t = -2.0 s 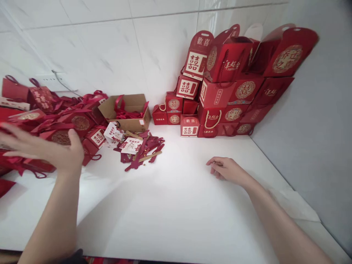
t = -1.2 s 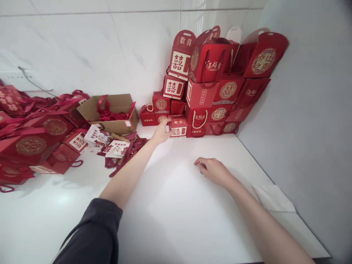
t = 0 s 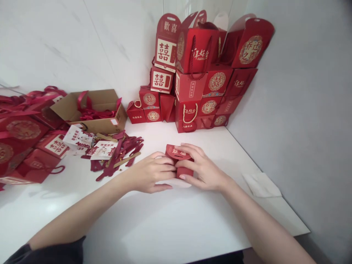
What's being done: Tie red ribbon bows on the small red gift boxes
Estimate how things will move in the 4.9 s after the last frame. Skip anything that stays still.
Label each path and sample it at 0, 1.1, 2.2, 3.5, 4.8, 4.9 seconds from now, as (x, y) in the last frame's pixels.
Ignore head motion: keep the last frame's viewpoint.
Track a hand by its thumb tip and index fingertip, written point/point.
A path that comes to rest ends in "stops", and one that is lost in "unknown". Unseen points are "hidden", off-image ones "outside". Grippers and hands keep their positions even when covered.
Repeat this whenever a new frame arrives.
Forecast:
red satin ribbon: hidden hidden (116, 107) (196, 164) (205, 173) (205, 173)
left hand: (171, 187)/(177, 180) (169, 184)/(171, 182) (120, 112)/(117, 114) (191, 190)/(193, 189) (180, 159)/(179, 158) (180, 157)/(180, 157)
right hand: (182, 178)/(176, 167) (186, 181)/(184, 163) (188, 158)/(187, 142) (208, 138)/(208, 136) (196, 152)/(193, 167) (195, 154)/(194, 170)

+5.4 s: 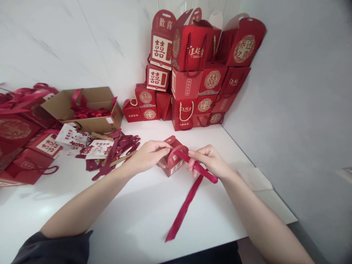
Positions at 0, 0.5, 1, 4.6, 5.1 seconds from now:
red satin ribbon: (200, 170) (198, 175) (188, 171) (186, 173) (186, 173)
left hand: (174, 150)/(178, 153) (168, 142)/(168, 147) (164, 150)/(166, 139) (160, 155)/(165, 142) (156, 143)/(163, 139)
right hand: (189, 152)/(188, 168) (187, 154)/(184, 162) (169, 127)/(167, 130) unknown

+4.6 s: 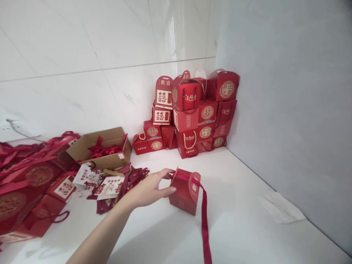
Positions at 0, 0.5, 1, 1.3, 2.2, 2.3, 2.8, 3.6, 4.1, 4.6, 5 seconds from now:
small red gift box with rounded flaps: (185, 191) (184, 190) (184, 190) (184, 190) (184, 190) (184, 190) (184, 190) (184, 190) (184, 190) (186, 198) (189, 198)
left hand: (175, 188)/(178, 173) (171, 175)/(176, 169) (180, 158)/(177, 150) (186, 155)/(179, 144) unknown

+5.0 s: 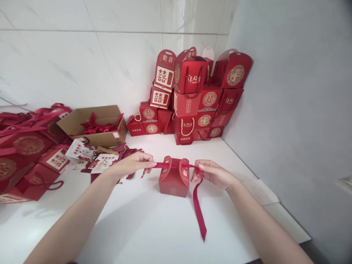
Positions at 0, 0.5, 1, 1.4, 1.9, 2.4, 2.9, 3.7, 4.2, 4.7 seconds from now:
red satin ribbon: (196, 183) (183, 163) (173, 167) (174, 167) (181, 170) (189, 171) (193, 168) (179, 138) (176, 143) (176, 151)
left hand: (158, 165)/(151, 172) (145, 172)/(139, 180) unknown
right hand: (197, 166)/(198, 174) (211, 155)/(206, 152) (213, 172)/(207, 170) (193, 164)/(193, 177) (202, 169)/(206, 177) (241, 167)/(242, 177) (230, 138)/(227, 141) (187, 131)/(189, 131) (181, 138)/(183, 138) (182, 133)/(184, 136)

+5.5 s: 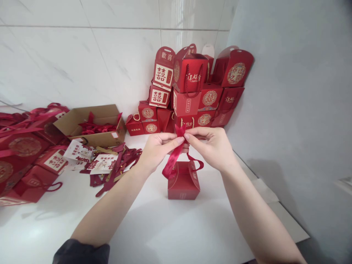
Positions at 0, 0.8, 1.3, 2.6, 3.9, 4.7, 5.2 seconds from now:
small red gift box with rounded flaps: (183, 181) (183, 181) (186, 182) (190, 187) stops
red satin ribbon: (176, 152) (177, 153) (195, 129) (203, 138) (196, 166) (193, 168) (193, 167)
left hand: (184, 140)/(186, 137) (187, 142)/(187, 140) (182, 169)/(189, 163) (189, 180)/(194, 178) (191, 180)/(193, 181) stops
right hand: (187, 135)/(182, 136) (183, 134)/(183, 138) (204, 102)/(203, 111) (217, 108)/(218, 118) (203, 162)/(197, 162) (200, 168)/(194, 175) (196, 168)/(191, 173)

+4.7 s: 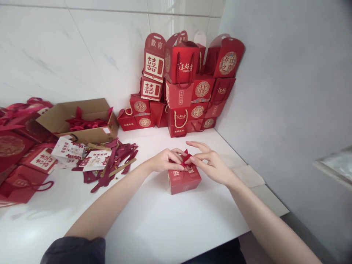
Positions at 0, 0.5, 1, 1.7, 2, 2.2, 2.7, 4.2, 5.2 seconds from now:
red satin ribbon: (186, 158) (186, 158) (186, 157) (186, 159) (188, 159) (189, 160) (183, 164) (185, 167) (183, 167)
left hand: (184, 171)/(187, 171) (184, 170)/(186, 171) (184, 170)/(187, 171) (184, 170)/(188, 171) (184, 170)/(188, 170) (184, 170)/(188, 170) (184, 166)/(183, 171) (184, 170)/(186, 170) (180, 164)/(180, 166)
right hand: (193, 158)/(187, 165) (189, 159)/(184, 164) (186, 150)/(187, 152) (194, 161)/(193, 163) (203, 160)/(196, 157) (205, 157)/(200, 153) (158, 188)/(158, 189) (193, 170)/(195, 167) (188, 161)/(183, 161)

